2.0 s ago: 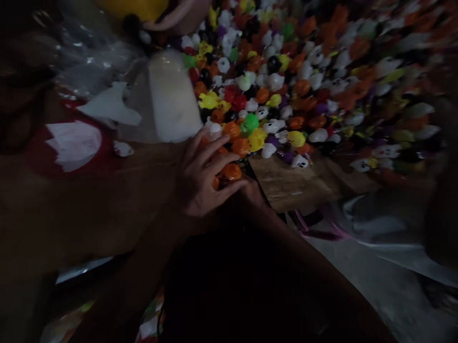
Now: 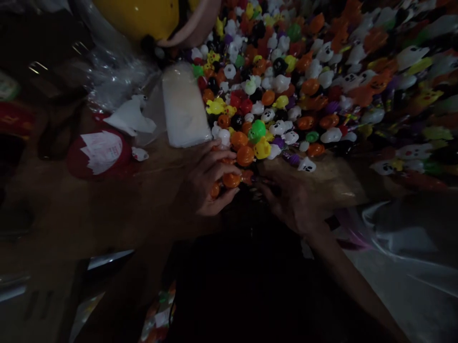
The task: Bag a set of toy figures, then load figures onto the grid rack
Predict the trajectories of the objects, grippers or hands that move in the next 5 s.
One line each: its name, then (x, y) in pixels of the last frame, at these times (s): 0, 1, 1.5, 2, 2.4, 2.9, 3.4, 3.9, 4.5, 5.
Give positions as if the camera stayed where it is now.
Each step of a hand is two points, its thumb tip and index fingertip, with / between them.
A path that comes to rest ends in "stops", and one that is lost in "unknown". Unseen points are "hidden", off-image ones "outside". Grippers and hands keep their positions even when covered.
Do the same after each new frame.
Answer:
orange pumpkin pen with white collar: hidden hidden hidden hidden (263, 178) (268, 173) (282, 165) (281, 166) (263, 159) (257, 169)
left hand: (234, 187)/(238, 174) (237, 169)/(242, 162) (238, 165)/(240, 161) (238, 158)/(241, 158) (238, 159)/(241, 160) (238, 155)/(241, 160) (238, 156)/(241, 161) (237, 157)/(241, 161) (239, 156)/(242, 160) (240, 150)/(243, 159)
right hand: (254, 183)/(252, 179) (238, 178)/(231, 179) (305, 150)/(298, 151) (300, 128)/(300, 132) (287, 182)/(286, 181) (281, 188)/(277, 186) (274, 188)/(275, 185) (273, 186)/(276, 183) (247, 173)/(247, 170) (246, 177)/(243, 175)

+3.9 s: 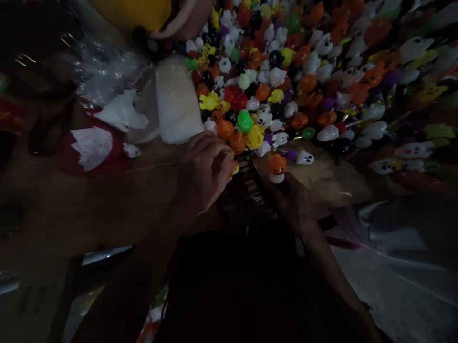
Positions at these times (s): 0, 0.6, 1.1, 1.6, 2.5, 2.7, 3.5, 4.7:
orange pumpkin pen with white collar: (277, 164) (257, 157) (251, 166) (245, 165) (247, 167) (246, 165) (247, 168) hidden
left hand: (230, 153)/(235, 157) (232, 152)/(235, 157) (232, 146)/(236, 156) (249, 170)/(241, 149) (244, 171)/(254, 150) (241, 166)/(252, 149) unknown
right hand: (269, 184)/(272, 181) (242, 170)/(242, 168) (241, 174)/(238, 172) (242, 176)/(237, 174) (237, 177)/(236, 180) (236, 178)/(236, 179) (237, 176)/(238, 181) (301, 134)/(293, 135)

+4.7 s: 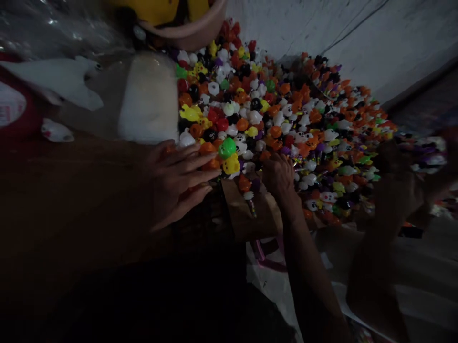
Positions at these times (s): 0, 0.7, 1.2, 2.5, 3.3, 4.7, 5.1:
white figure pen: hidden (254, 166) (235, 192) (211, 190) (221, 188) stops
orange figure pen with white collar: (244, 184) (244, 184) (244, 184) (244, 184) (266, 187) (227, 192) (214, 180)
left hand: (205, 184)/(224, 170) (205, 179)/(218, 167) (205, 178)/(218, 166) (212, 195)/(219, 181) (217, 191)/(216, 178) (202, 195)/(206, 182) (222, 200)/(221, 179)
right hand: (264, 165)/(258, 164) (261, 184)/(259, 172) (211, 194)/(216, 184) (218, 201)/(213, 193) (255, 207)/(250, 203) (241, 213)/(235, 204) (230, 194)/(228, 192)

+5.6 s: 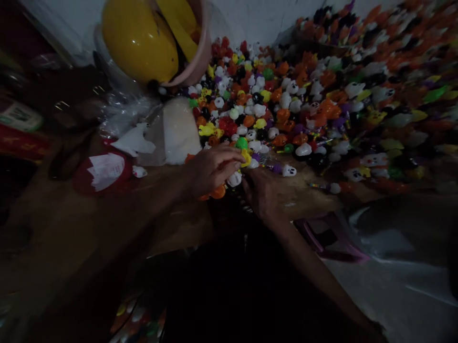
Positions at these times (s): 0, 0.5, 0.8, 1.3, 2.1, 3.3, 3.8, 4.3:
white ghost pen with purple collar: (289, 171) (289, 171) (278, 177) (262, 186) (266, 167) (250, 180) (249, 158) (249, 158)
left hand: (239, 165)/(245, 164) (246, 170)/(242, 166) (243, 169)/(241, 163) (240, 160)/(239, 160) (237, 161)/(240, 158) (247, 186)/(263, 156) unknown
right hand: (243, 177)/(239, 177) (263, 174)/(257, 168) (272, 167)/(267, 163) (271, 193)/(275, 195) (247, 181)/(248, 176) (246, 188)/(237, 180) (297, 147)/(292, 144) (300, 131)/(296, 127)

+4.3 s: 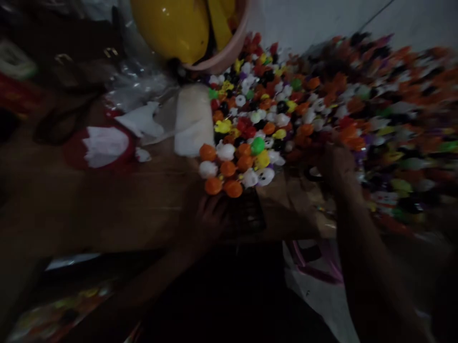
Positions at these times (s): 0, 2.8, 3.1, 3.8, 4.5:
orange pumpkin pen with purple collar: hidden hidden hidden (210, 242) (206, 206)
white skull pen: hidden hidden (312, 168) (240, 198) (237, 199)
right hand: (317, 153)/(312, 148) (346, 136)/(353, 124) (296, 188)/(296, 181) (221, 202)/(226, 199) (223, 203)/(223, 202)

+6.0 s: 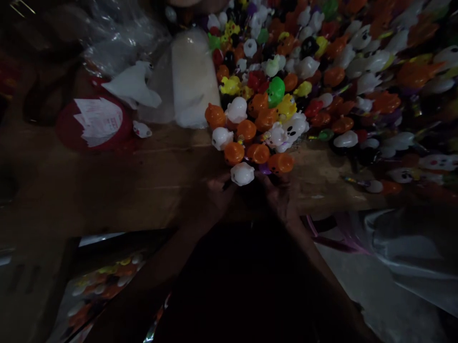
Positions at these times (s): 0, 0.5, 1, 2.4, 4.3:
orange pumpkin pen with purple collar: (281, 163) (279, 161) (278, 168) (265, 165) (263, 162)
left hand: (242, 176)/(242, 178) (246, 176)/(244, 184) (240, 171)/(238, 161) (284, 167)/(277, 153) (280, 157)/(280, 151)
right hand: (255, 168)/(255, 168) (256, 171)/(257, 168) (256, 172)/(256, 172) (266, 178)/(258, 176) (296, 167)/(286, 167)

